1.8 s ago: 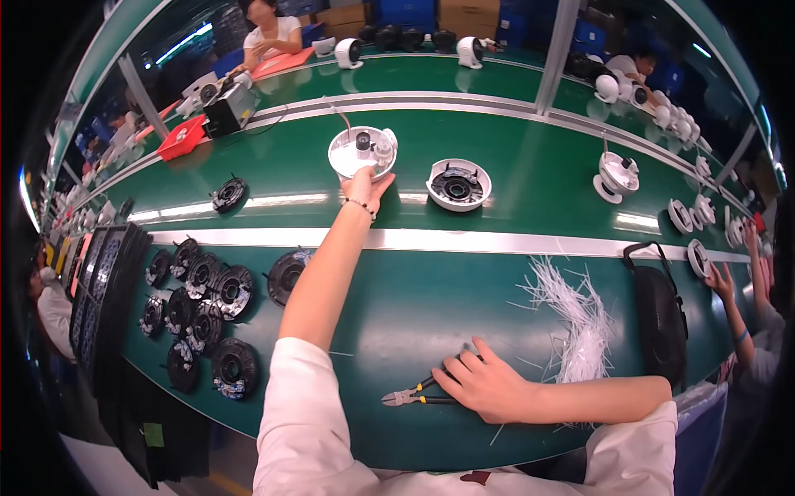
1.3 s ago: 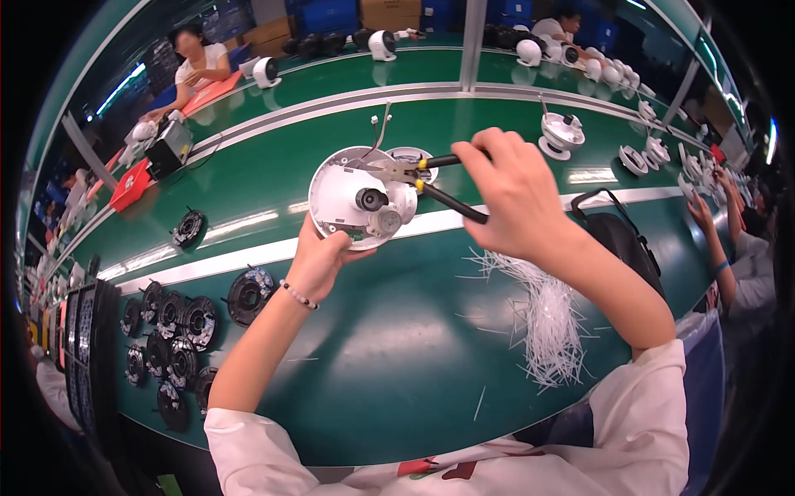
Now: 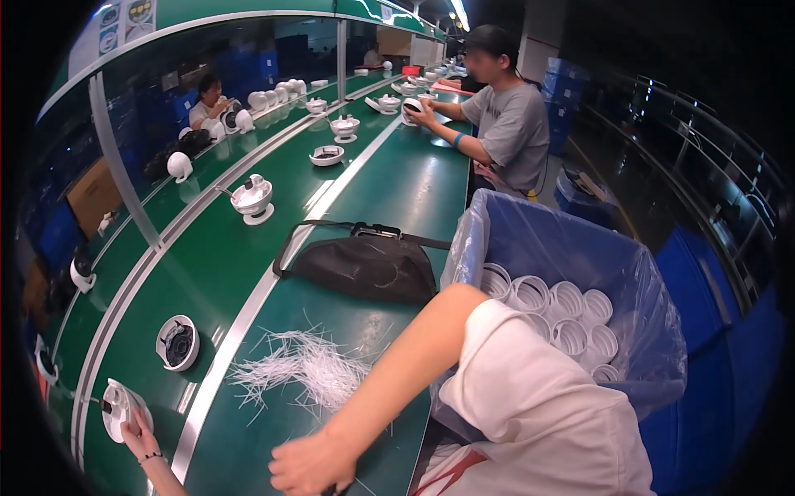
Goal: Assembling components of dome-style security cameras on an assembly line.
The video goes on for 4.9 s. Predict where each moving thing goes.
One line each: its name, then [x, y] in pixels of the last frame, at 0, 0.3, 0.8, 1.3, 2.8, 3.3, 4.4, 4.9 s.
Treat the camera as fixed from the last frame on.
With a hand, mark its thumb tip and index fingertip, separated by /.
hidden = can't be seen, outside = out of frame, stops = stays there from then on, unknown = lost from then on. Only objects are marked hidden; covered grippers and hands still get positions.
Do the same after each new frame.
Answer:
white camera body with cable: [124, 412] [129, 399] hidden hidden [162, 321] stops
stack of white plastic rings: [606, 376] [606, 376] [606, 376] [600, 391] [272, 277] [297, 274] [272, 302] [272, 302]
left hand: [125, 415]/[131, 408] [127, 405]/[140, 398] [157, 350]/[162, 329] [224, 321]/[217, 300] [148, 477]/[126, 460] [168, 490]/[158, 486] outside unknown
right hand: [336, 487]/[299, 481] outside/[263, 495] [590, 358]/[599, 341] [585, 424]/[580, 409] [297, 263]/[292, 262] [314, 272]/[314, 262] [575, 319]/[575, 304] [576, 390]/[584, 371]

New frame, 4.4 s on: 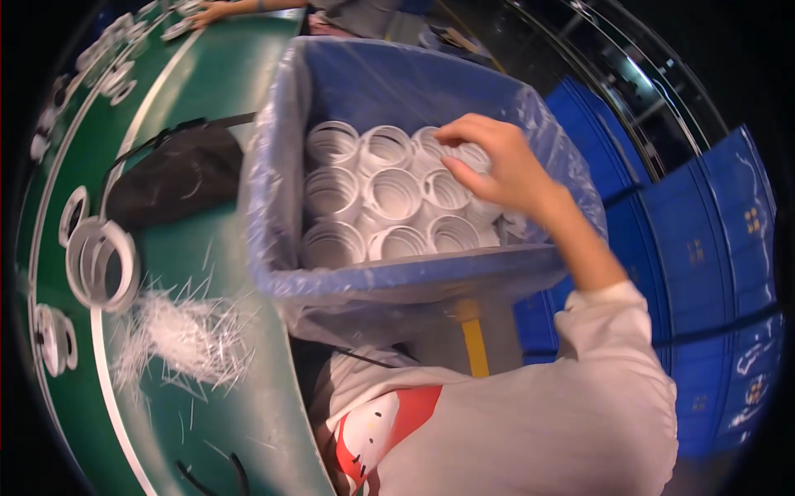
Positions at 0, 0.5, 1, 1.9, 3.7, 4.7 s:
stack of white plastic rings: hidden [491, 203] [503, 165] [153, 245] [157, 260] [165, 252]
stack of white plastic rings: [470, 159] [470, 159] [470, 159] [470, 159] [486, 151] [241, 357]
right hand: [448, 161]/[446, 141] [477, 245]/[481, 222] [499, 177]/[486, 142] [186, 225]/[182, 225] [473, 174]/[484, 149] [286, 336]/[268, 332]

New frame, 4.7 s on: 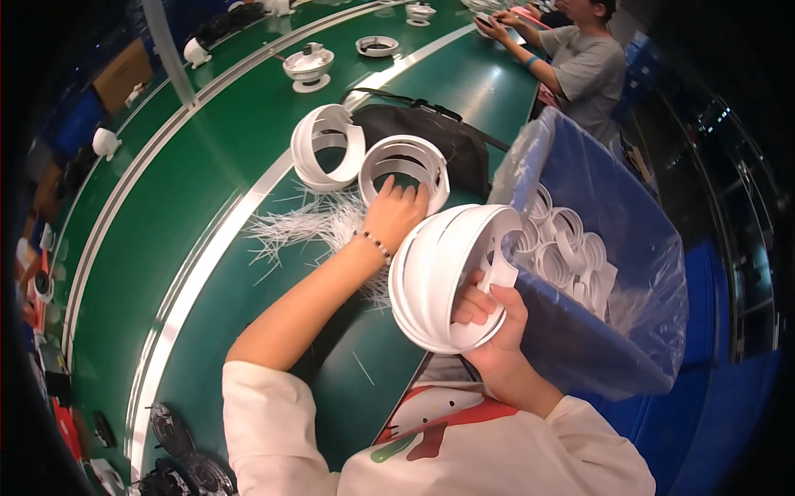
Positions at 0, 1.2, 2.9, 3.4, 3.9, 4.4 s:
stack of white plastic rings: [404, 176] [374, 156] stops
stack of white plastic rings: [453, 277] [460, 189] stops
stack of white plastic rings: [579, 310] [579, 310] [578, 331] [642, 248] [244, 166] [274, 185]
left hand: [419, 210]/[420, 189] [456, 228]/[470, 177] [356, 182]/[376, 155] [278, 184]/[309, 135] [195, 203]/[199, 175] [251, 166]/[216, 143]
right hand: [500, 284]/[487, 274] [465, 226]/[453, 216] [545, 360]/[549, 356] [645, 288]/[660, 252] [299, 156]/[255, 134] [324, 149]/[287, 165]

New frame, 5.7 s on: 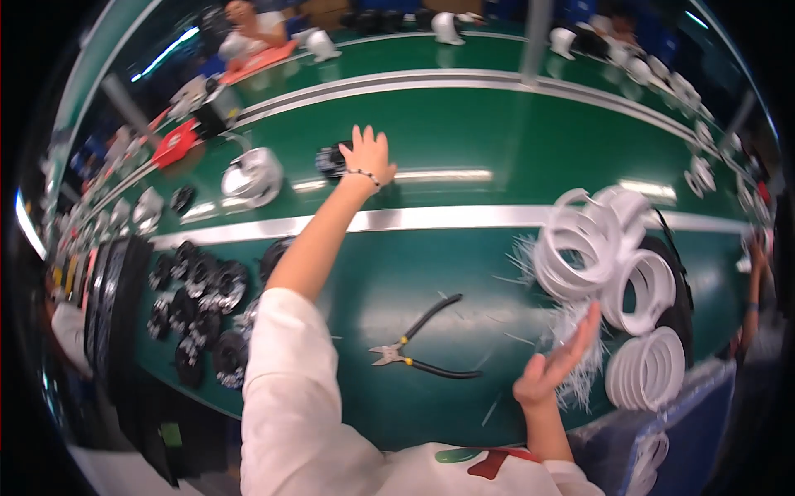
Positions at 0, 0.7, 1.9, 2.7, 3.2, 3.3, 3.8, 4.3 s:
black disc with circuit board: [337, 161] [355, 265] stops
stack of white plastic rings: hidden hidden outside [610, 353] [612, 349] [611, 352] [599, 350] [599, 350]
left hand: [393, 163]/[383, 135] [354, 223]/[361, 203] [363, 189]/[379, 168] [595, 430]/[672, 364] [577, 378]/[592, 364] [572, 381]/[586, 366] [411, 250]/[442, 242] [334, 149]/[347, 135]
right hand: [539, 354]/[587, 315] [525, 394]/[562, 365] outside [621, 384]/[627, 360] [614, 377]/[623, 358] [608, 384]/[627, 367] [448, 402]/[457, 334] [465, 355]/[441, 322]

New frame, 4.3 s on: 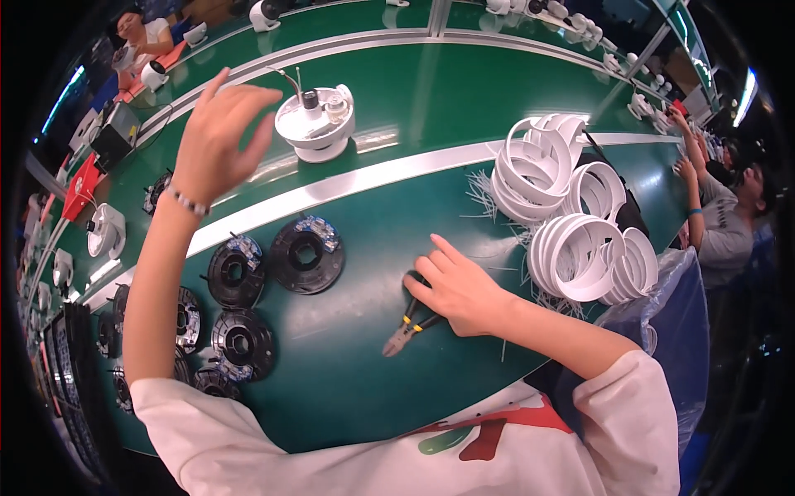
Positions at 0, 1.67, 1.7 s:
black and yellow cutting pliers: [415, 321] [399, 17] [400, 14]
left hand: [262, 118]/[277, 98] [319, 142]/[312, 129] [280, 137]/[271, 122]
right hand: [452, 301]/[418, 276] [434, 15]/outside [435, 11]/outside

